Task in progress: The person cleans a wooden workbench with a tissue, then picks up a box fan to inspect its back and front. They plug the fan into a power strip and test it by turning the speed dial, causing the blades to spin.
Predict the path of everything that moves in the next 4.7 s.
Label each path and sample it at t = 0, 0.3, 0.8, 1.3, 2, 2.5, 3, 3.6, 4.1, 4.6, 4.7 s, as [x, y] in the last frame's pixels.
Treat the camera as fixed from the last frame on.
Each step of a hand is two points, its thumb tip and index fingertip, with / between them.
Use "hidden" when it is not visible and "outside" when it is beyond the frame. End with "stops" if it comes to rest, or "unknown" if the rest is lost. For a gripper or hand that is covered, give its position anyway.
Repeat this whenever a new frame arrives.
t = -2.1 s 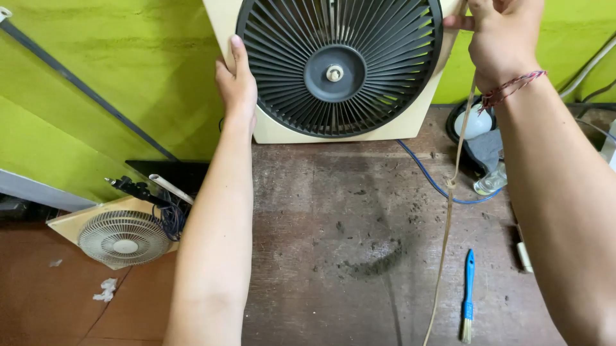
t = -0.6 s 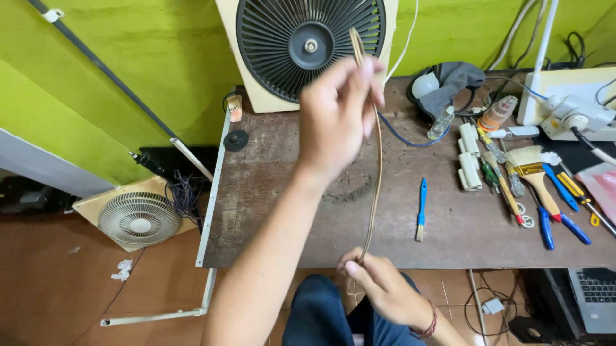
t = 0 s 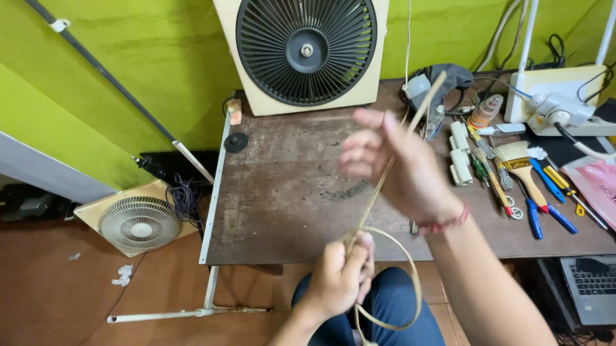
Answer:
beige power cord with plug: [364, 226] [347, 134] [384, 145] [362, 124] [447, 29] [417, 69] [413, 64] [413, 63] [419, 65] stops
blue cable: [394, 99] [394, 99] [394, 99] [394, 99] [394, 99] [394, 99] [394, 99] [394, 99] [399, 126] [408, 122] [409, 113]
left hand: [366, 238]/[370, 262] [333, 137]/[348, 176] [378, 150]/[380, 161] [360, 147]/[357, 150] [386, 93]/[398, 70] [356, 142]/[363, 129] [351, 146]/[354, 137] [320, 164]/[323, 160] [322, 174]/[325, 167] [328, 171]/[330, 162] [333, 167]/[336, 158]
right hand: [386, 119]/[353, 119] [383, 261]/[338, 228] [396, 165]/[436, 146] [389, 131]/[383, 119] outside [418, 72]/[434, 67] [421, 53]/[423, 60] [417, 70]/[430, 65] [417, 149]/[421, 154] [428, 146]/[421, 141] [431, 140]/[423, 135]

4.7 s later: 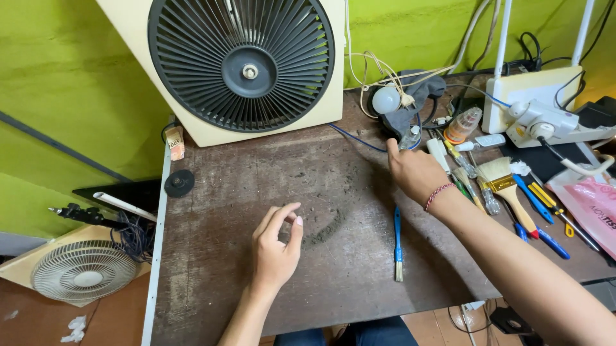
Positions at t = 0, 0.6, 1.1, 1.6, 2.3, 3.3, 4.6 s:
blue cable: [382, 150] [375, 117] [386, 92] [389, 98] [392, 128] [376, 166] [376, 166]
small clear spray bottle: [410, 138] [403, 150] [407, 143] [407, 143] [419, 134] [429, 124] [429, 124]
pink tissue pack: [592, 209] [592, 209] [592, 209] [592, 209] [592, 209] [592, 209] [611, 226]
left hand: [297, 219]/[300, 206] [310, 214]/[315, 202] [300, 221]/[303, 210] [305, 225]/[308, 215] [307, 232]/[310, 221] [396, 205]/[393, 191] [563, 239]/[566, 228]
right hand: [407, 163]/[398, 158] [399, 114]/[396, 110] [399, 95]/[402, 96] [389, 115]/[401, 121] [419, 127]/[425, 118] [420, 197]/[414, 180] outside

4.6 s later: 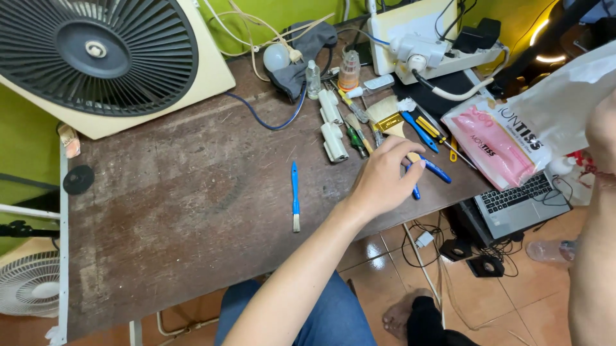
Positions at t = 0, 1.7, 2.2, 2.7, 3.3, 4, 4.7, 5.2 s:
blue cable: [269, 128] [269, 128] [254, 111] [232, 92] [277, 72] [277, 74] [272, 68] [276, 63]
pink tissue pack: [493, 144] hidden [468, 157] stops
white tissue: [573, 91] hidden [329, 88] [287, 95] [295, 95] [236, 145] [265, 107] [263, 100]
left hand: [419, 164]/[424, 153] [310, 142]/[310, 131] [282, 125]/[283, 116] [268, 87]/[273, 85] [262, 78]/[266, 77] [256, 77]/[261, 76] [247, 70]/[253, 65] [239, 60]/[250, 53]

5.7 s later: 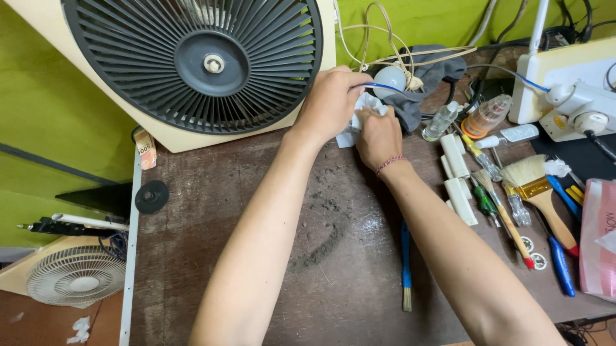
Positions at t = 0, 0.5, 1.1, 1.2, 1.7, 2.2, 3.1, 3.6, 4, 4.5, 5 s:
blue cable: [377, 86] [369, 84] [372, 83] [372, 84] [379, 101] [387, 173] stops
white tissue: [360, 115] [357, 76] [344, 144] [344, 148] [355, 138] [338, 144] [325, 140] [289, 144] [229, 181] [193, 172] [202, 170]
left hand: [360, 87]/[373, 81] [355, 85]/[368, 77] [353, 86]/[365, 79] [354, 87]/[366, 81] [355, 108]/[369, 102] [252, 185]/[261, 168] [144, 286]/[144, 264] [148, 286]/[150, 266] [148, 286]/[152, 268] stops
right hand: [364, 129]/[357, 117] [358, 104]/[350, 99] [362, 151]/[361, 147] [368, 153]/[365, 142] [358, 157]/[361, 147] [353, 164]/[345, 148] [337, 159]/[333, 145] [302, 157]/[298, 145] [250, 186]/[240, 182] [209, 177]/[199, 168] [222, 175]/[212, 170]

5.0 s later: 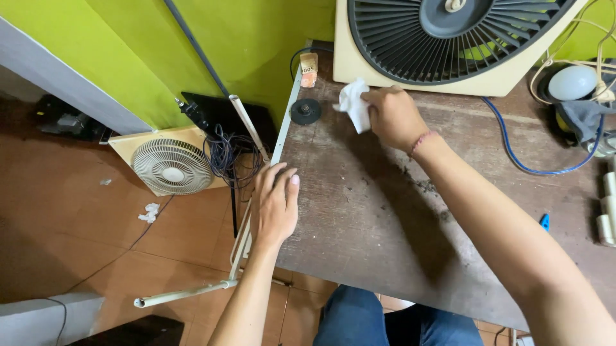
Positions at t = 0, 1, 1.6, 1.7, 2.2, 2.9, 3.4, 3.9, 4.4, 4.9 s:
white tissue: [354, 104] [303, 166] [502, 185] [500, 196] [402, 195] [425, 204] [456, 203] [397, 203] [376, 200] [363, 201]
left hand: [294, 178]/[294, 170] [284, 175]/[283, 164] [286, 175]/[288, 166] [286, 175]/[289, 167] [285, 175]/[289, 167] [286, 175]/[290, 171] stops
right hand: [371, 114]/[362, 108] [312, 167]/[307, 168] [515, 186]/[506, 167] [509, 199]/[499, 180] [417, 195]/[411, 175] [448, 202]/[443, 182] [480, 203]/[473, 181] [405, 220]/[424, 176] [358, 205]/[392, 161] [358, 224]/[374, 160]

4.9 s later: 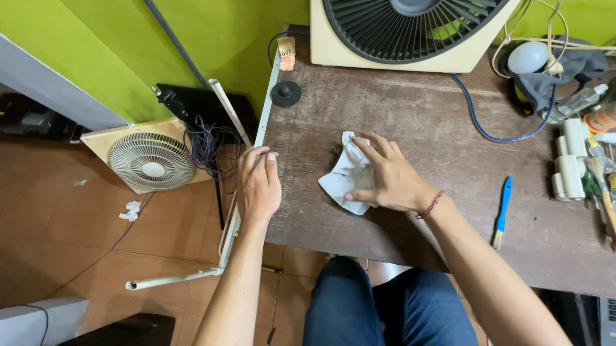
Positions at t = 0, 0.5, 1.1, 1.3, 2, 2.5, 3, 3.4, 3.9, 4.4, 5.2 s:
white tissue: [346, 175] [322, 160] [293, 149] [295, 154] [313, 179] [325, 169] [326, 160] [356, 117] [321, 126] [275, 221] [259, 226]
left hand: [270, 157]/[276, 156] [270, 156]/[275, 155] [291, 165]/[276, 143] [297, 171]/[285, 146] [328, 196]/[308, 152] [317, 180]/[324, 149] [312, 169]/[317, 151] [273, 156]/[269, 147] [249, 152]/[248, 143] [251, 162]/[254, 155] [236, 176]/[245, 172]
right hand: [343, 197]/[355, 136] [323, 176]/[325, 140] [302, 157]/[291, 143] [309, 158]/[298, 136] [314, 169]/[312, 163] [321, 162]/[319, 164] [333, 162]/[332, 156] [361, 125]/[362, 121] [331, 137]/[330, 136] [289, 218]/[286, 218] [268, 221]/[265, 220]

